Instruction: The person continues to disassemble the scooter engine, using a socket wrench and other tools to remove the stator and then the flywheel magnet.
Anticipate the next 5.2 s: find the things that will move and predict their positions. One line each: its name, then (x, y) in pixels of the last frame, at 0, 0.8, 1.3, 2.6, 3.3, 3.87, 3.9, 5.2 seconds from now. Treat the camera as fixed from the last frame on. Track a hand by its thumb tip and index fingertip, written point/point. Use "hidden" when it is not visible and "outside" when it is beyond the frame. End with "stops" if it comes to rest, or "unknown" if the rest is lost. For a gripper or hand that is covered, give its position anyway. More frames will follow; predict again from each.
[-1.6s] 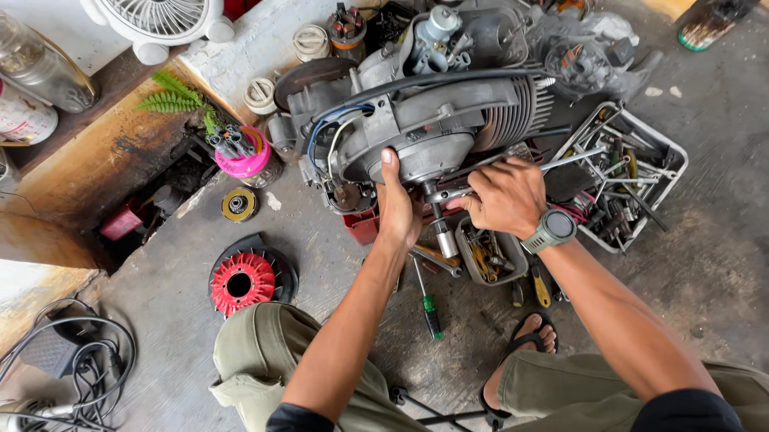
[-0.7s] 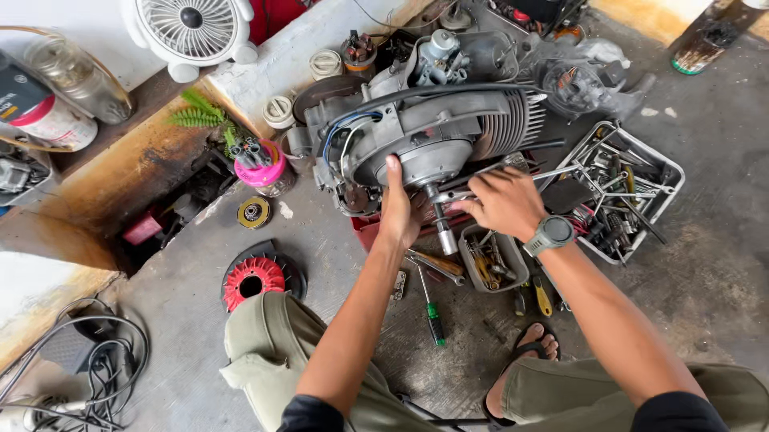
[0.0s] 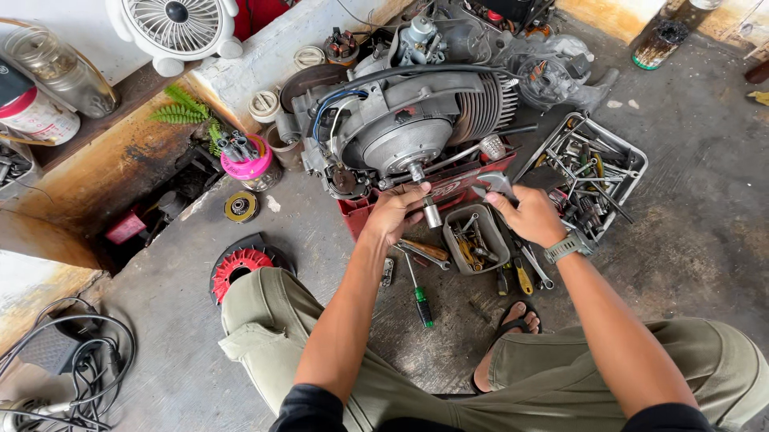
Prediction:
silver adjustable wrench: (509, 196) (445, 259) (441, 294) (439, 286) stops
left hand: (430, 186)/(427, 187) (425, 179)/(436, 183) (422, 180)/(434, 183) (425, 176)/(432, 182) (422, 181)/(431, 181) (418, 172)/(429, 173) (417, 170)/(429, 171) (413, 164)/(422, 170)
right hand: (491, 198)/(512, 214) (438, 260)/(446, 252) (432, 280)/(440, 277) (430, 211)/(427, 213) (431, 207)/(423, 212) (420, 210)/(426, 213) (411, 215)/(430, 211) (432, 208)/(426, 218)

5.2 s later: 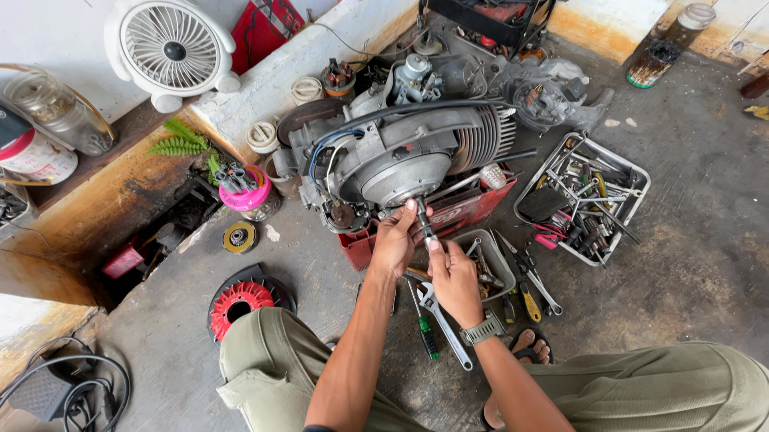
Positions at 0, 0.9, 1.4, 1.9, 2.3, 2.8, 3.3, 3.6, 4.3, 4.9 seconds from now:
left hand: (414, 201)/(424, 205) (416, 201)/(426, 205) (416, 203)/(426, 206) (416, 203)/(426, 205) (417, 203)/(428, 204) (417, 204)/(427, 206) (416, 205)/(427, 205) (417, 204)/(427, 206) (361, 179)/(402, 182) (367, 176)/(400, 180)

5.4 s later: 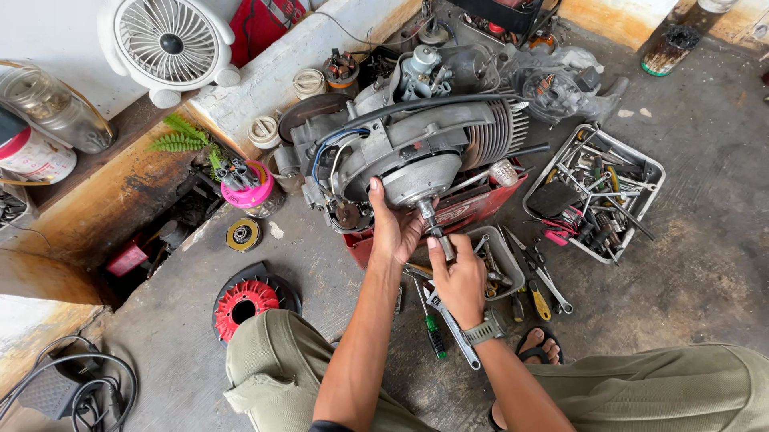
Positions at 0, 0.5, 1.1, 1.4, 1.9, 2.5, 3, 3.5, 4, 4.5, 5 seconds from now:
right hand: (432, 243)/(443, 244) (449, 233)/(425, 256) (434, 236)/(442, 235) (444, 238)/(423, 252) (447, 233)/(422, 253) (437, 240)/(438, 247) (434, 238)/(438, 239) (433, 238)/(440, 240) (428, 239)/(448, 234) (431, 235)/(440, 235) (437, 234)/(436, 237)

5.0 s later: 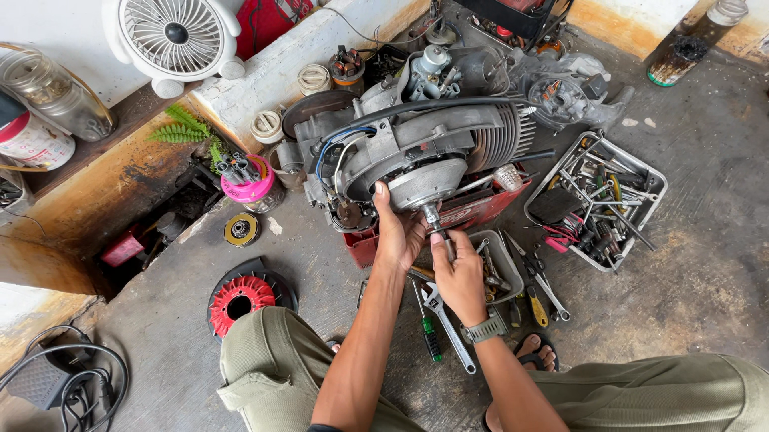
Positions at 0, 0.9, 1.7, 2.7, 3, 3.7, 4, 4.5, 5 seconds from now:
right hand: (439, 237)/(437, 239) (434, 240)/(441, 237) (445, 233)/(430, 244) (436, 241)/(437, 239) (439, 239)/(425, 248) (443, 240)/(425, 252) (442, 238)/(424, 251) (441, 242)/(428, 254) (480, 177)/(531, 136)

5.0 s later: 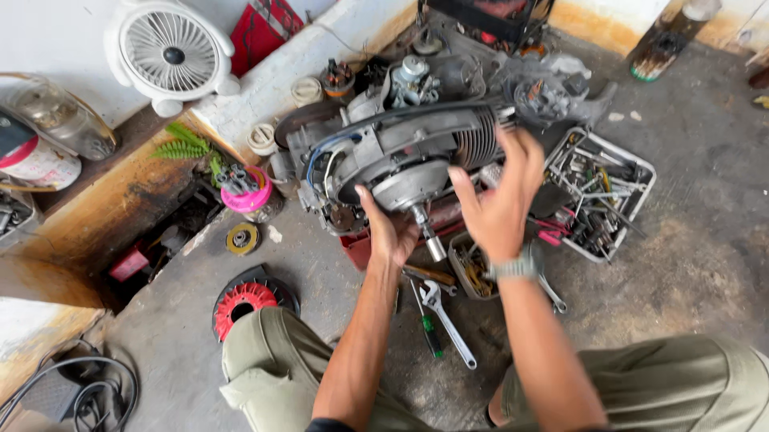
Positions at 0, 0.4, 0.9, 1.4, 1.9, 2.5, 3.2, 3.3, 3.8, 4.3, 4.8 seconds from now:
round grey flywheel magnet: (412, 185) (401, 192) (405, 189) (407, 188) (413, 210) (429, 266) (428, 262) (429, 261) (444, 245) (456, 262) (429, 269)
flywheel puller with chrome socket: (429, 233) (427, 234) (426, 232) (426, 231) (428, 258) (430, 315) (441, 302) (438, 291) (464, 277) (475, 290) (452, 292)
left hand: (355, 179)/(398, 186) (343, 164)/(401, 179) (356, 172)/(409, 184) (356, 169)/(407, 186) (362, 198)/(412, 212) (376, 253)/(431, 259) (368, 258)/(425, 252) (383, 273)/(419, 255) (410, 276)/(413, 245) (468, 284)/(444, 284) (445, 290)/(417, 295)
right hand: (454, 168)/(498, 128) (401, 120)/(397, 110) (395, 121)/(401, 108) (399, 118)/(402, 108) (403, 116)/(401, 108) (401, 126)/(409, 104) (445, 292)/(452, 285) (438, 294)/(450, 284) (461, 278)/(458, 289) (475, 291)/(469, 310) (456, 296)/(456, 315)

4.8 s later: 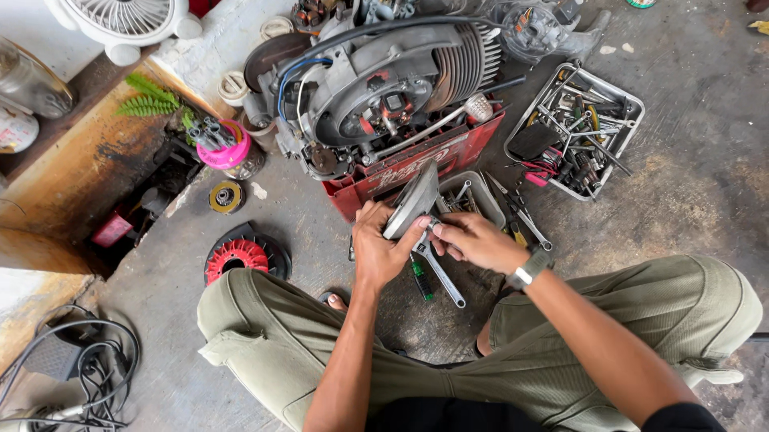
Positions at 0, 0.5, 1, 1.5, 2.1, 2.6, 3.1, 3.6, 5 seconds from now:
silver adjustable wrench: (440, 271) (440, 271) (444, 275) (446, 256) (435, 242) (431, 239) (428, 235) (433, 233) (441, 231)
round grey flywheel magnet: (412, 202) (375, 216) (361, 213) (357, 218) (372, 216) (375, 213) (377, 209) (380, 208) (391, 222)
flywheel puller with chrome socket: (437, 227) (414, 236) (406, 224) (396, 209) (409, 200) (412, 197) (416, 189) (421, 187) (412, 199)
left hand: (428, 221)/(401, 229) (388, 216)/(376, 232) (365, 215)/(370, 238) (353, 208)/(365, 230) (373, 207)/(384, 230) (375, 205)/(385, 226) (376, 205)/(388, 226) (372, 207)/(392, 225) (347, 201)/(375, 224)
right hand: (441, 230)/(442, 248) (437, 249)/(434, 242) (435, 269)/(439, 261) (444, 263)/(442, 252) (441, 256)/(429, 237) (435, 253)/(427, 233) (432, 249)/(427, 226) (433, 240)/(432, 217) (434, 238)/(440, 226)

